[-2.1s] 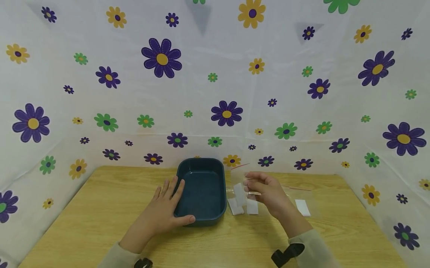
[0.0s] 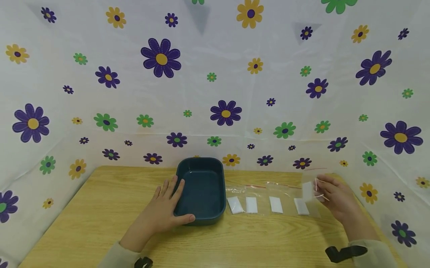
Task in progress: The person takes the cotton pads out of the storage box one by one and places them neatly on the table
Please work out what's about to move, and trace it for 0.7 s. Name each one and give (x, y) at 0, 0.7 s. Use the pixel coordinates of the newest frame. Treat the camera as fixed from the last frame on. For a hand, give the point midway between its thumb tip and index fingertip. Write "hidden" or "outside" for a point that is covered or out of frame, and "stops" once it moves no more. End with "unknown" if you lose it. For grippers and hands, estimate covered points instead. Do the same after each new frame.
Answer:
white cotton pad in clear zip bag: (308, 189) (318, 199)
right hand: (303, 175) (311, 183)

